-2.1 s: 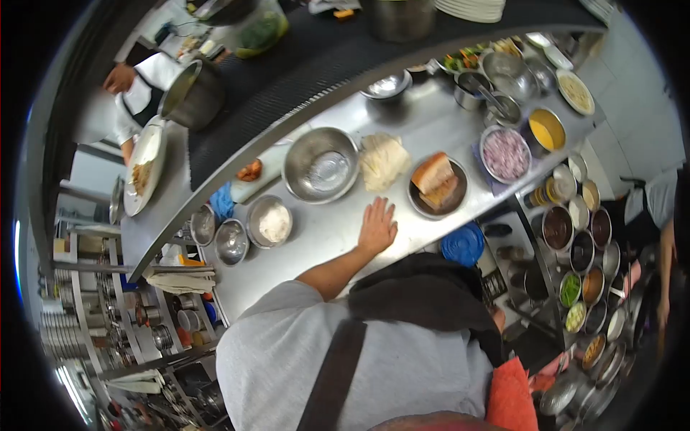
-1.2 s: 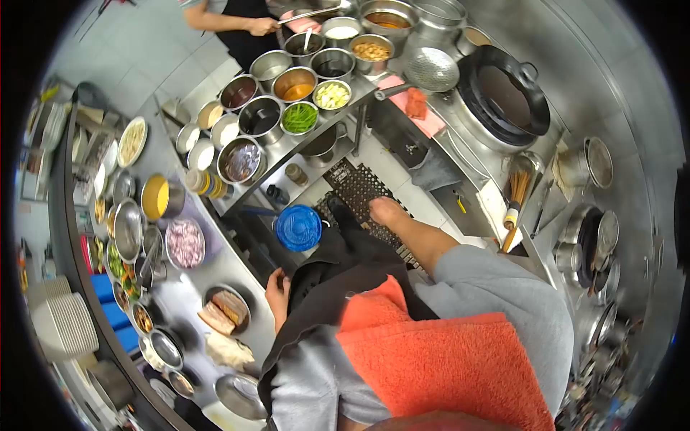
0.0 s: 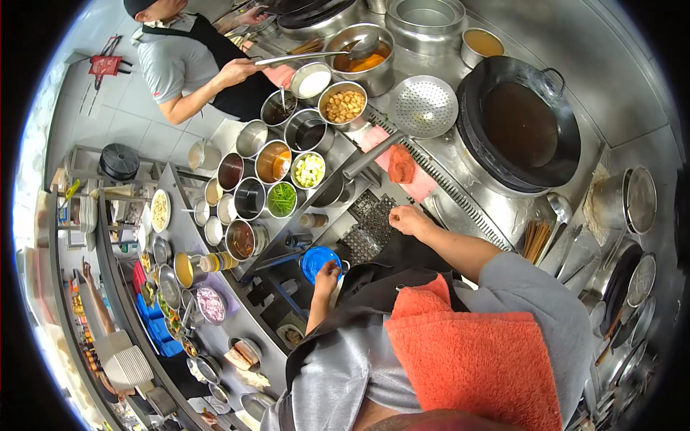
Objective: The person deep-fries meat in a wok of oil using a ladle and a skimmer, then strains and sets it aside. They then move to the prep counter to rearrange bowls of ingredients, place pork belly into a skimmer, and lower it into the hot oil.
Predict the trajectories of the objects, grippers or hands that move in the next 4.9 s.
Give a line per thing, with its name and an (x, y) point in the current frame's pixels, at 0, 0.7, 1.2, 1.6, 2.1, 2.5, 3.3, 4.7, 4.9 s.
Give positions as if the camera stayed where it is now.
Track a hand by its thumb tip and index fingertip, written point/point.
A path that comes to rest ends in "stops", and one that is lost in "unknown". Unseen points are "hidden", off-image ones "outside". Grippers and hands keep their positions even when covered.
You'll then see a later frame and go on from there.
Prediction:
wire skimmer with wooden handle: (640, 282) (640, 282) (640, 282) (641, 282) hidden (593, 152) (649, 140) (226, 330) (223, 327)
left hand: (337, 269)/(334, 263) (327, 230)/(329, 230) (399, 283)/(398, 281) (409, 282)/(404, 281) (377, 302)/(375, 301) (400, 302)/(399, 300) (394, 322)/(393, 317) (260, 377)/(262, 374) (260, 372)/(257, 368)
right hand: (392, 220)/(393, 219) (504, 350)/(502, 349) (607, 347)/(602, 351) (616, 309)/(613, 311) (637, 282)/(650, 277) (596, 215)/(603, 208) (593, 256)/(606, 238) (290, 384)/(280, 367) (286, 384)/(275, 366)

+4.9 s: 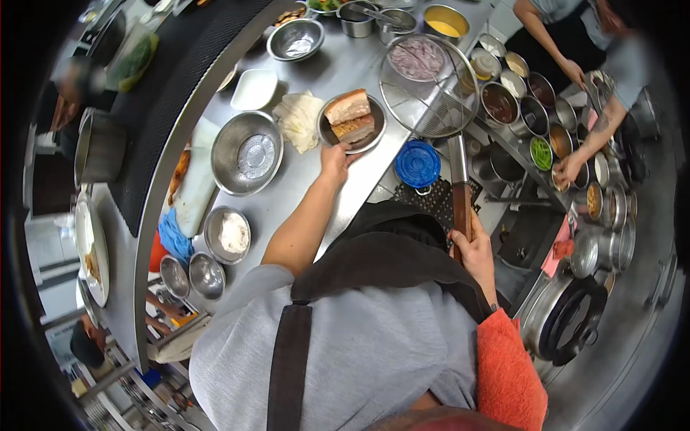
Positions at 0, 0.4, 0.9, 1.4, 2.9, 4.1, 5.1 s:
wire skimmer with wooden handle: (431, 91) (499, 141) (585, 267) (618, 286) (612, 277) (608, 261) (624, 276)
pork belly slabs: (350, 116) (391, 132) (531, 206) (599, 257) (608, 267) (605, 253) (620, 265)
shallow steel bowl: (353, 124) (388, 141) (525, 206) (600, 243) (607, 232) (389, 148) hidden
left hand: (348, 145)/(343, 136) (366, 157)/(369, 141) (518, 201)/(522, 194) (607, 239)/(605, 230) (613, 226)/(613, 216) (391, 164)/(391, 164) (542, 191)/(540, 183)
right hand: (456, 234)/(466, 205) (473, 262)/(480, 238) (508, 316)/(517, 302) (561, 326)/(564, 315) (567, 313)/(566, 306) (575, 309)/(573, 303) (592, 286)/(590, 281)

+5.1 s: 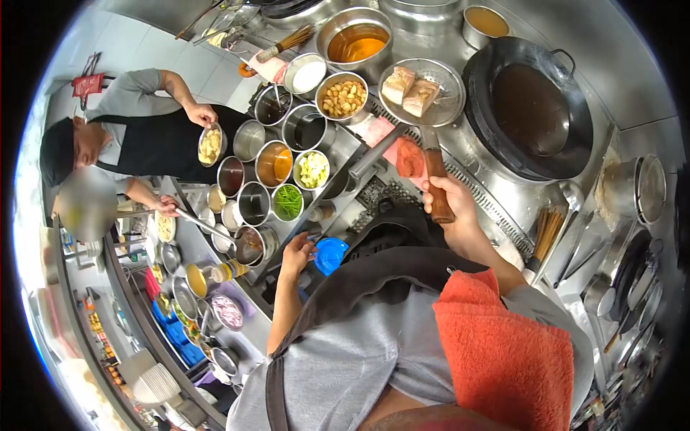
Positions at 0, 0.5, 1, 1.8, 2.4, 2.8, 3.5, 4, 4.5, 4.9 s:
wire skimmer with wooden handle: (423, 97) (419, 98) (422, 94) (470, 72) (528, 110) (533, 124) (516, 118) stops
fine mesh strainer with metal handle: (650, 190) (650, 190) (650, 190) (652, 194) (649, 151) (533, 105) (530, 114) (530, 114) hidden hidden
pork belly slabs: (410, 91) (406, 92) (406, 88) (487, 73) (549, 117) (550, 130) hidden hidden hidden hidden
left hand: (310, 245)/(307, 235) (355, 170)/(370, 177) (389, 165)/(397, 171) (437, 189)/(440, 177) (492, 147)/(490, 150) (474, 127)/(469, 134) (403, 304)/(393, 308) (351, 355)/(354, 349) (326, 376)/(325, 369) (365, 390)/(365, 384)
right hand: (436, 181)/(432, 175) (397, 162)/(394, 163) (451, 209)/(449, 203) (622, 238)/(631, 249) (596, 235)/(609, 226) (554, 217)/(564, 197) (478, 347)/(477, 345) (478, 327)/(480, 325) (421, 306)/(423, 302) (399, 335)/(401, 330)

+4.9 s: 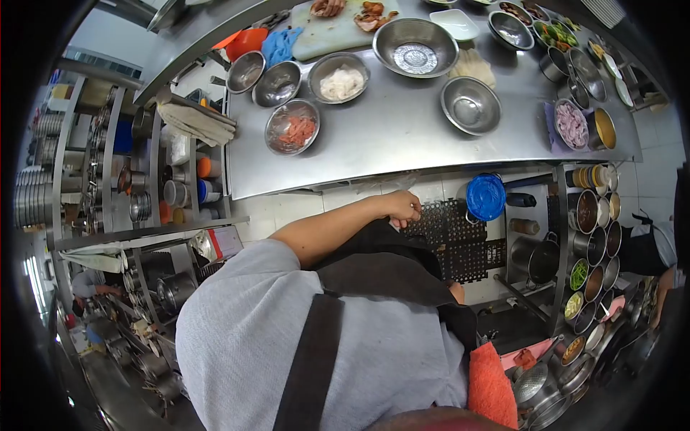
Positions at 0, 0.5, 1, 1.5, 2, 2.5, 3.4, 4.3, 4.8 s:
shallow steel bowl: (471, 106) (471, 106) (473, 113) (433, 164) (386, 152) (380, 164) hidden hidden hidden
small steel mixing bowl: (277, 84) (277, 84) (277, 84) (277, 82) (337, 109) (375, 158) (313, 107) (272, 89) (272, 89)
left hand: (418, 218)/(418, 214) (381, 162)/(387, 159) (254, 109)/(256, 109) (260, 95)/(259, 98) (302, 115)/(300, 115) (348, 151)/(341, 150) (284, 120)/(278, 121) (251, 112)/(249, 112) (335, 161)/(339, 160)
right hand: (445, 284)/(445, 286) (442, 222)/(452, 211) (460, 139)/(470, 137) (429, 191)/(441, 188) (386, 184)/(397, 171) (401, 191)/(406, 181) (398, 171)/(402, 172) (414, 258)/(423, 259) (405, 258)/(413, 257)

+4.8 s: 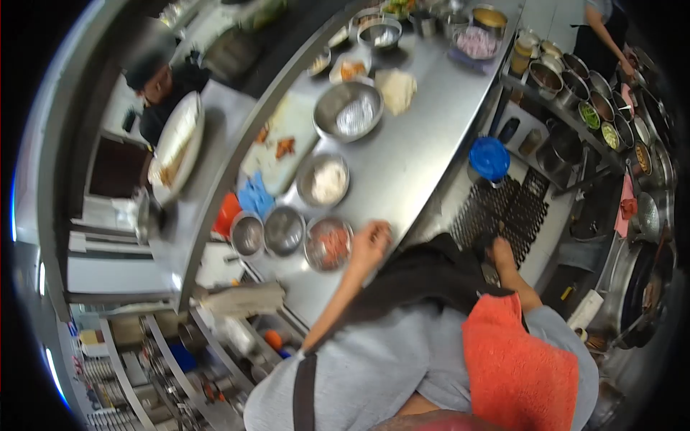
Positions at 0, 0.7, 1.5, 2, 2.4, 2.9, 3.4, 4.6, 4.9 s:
left hand: (382, 231)/(384, 228) (454, 218)/(457, 214) (435, 222)/(440, 213) (410, 232)/(411, 222) (497, 405)/outside unknown
right hand: (489, 251)/(493, 245) (555, 264)/(557, 265) (493, 252)/(492, 251) (511, 224)/(512, 222) (502, 249)/(503, 242) (530, 272)/(530, 271) (549, 221)/(546, 218) (560, 245)/(560, 248) (550, 230)/(551, 234)

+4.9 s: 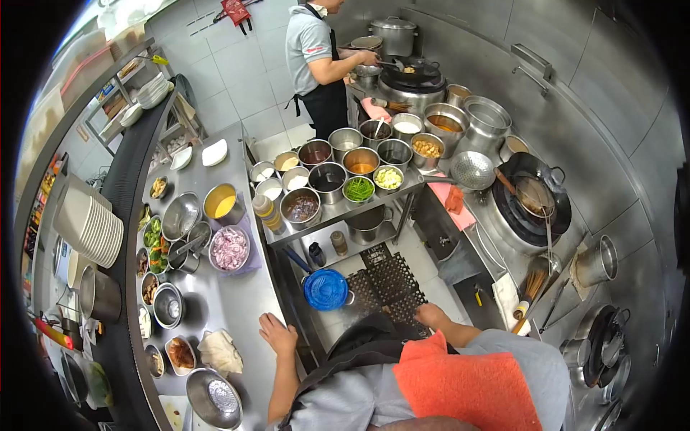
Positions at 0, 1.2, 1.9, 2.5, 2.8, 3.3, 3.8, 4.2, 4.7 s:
left hand: (289, 326)/(270, 316) (351, 343)/(348, 339) (358, 373)/(353, 367) (341, 377)/(338, 369) (325, 351)/(319, 340) (285, 365)/(272, 362) (285, 366)/(271, 363) (285, 365)/(271, 361) (288, 362)/(274, 357)
right hand: (418, 317)/(422, 315) (452, 272)/(458, 280) (462, 258)/(457, 269) (446, 283)/(445, 287) (423, 309)/(424, 308) (408, 270)/(410, 270) (383, 307)/(384, 304) (361, 313)/(362, 312) outside

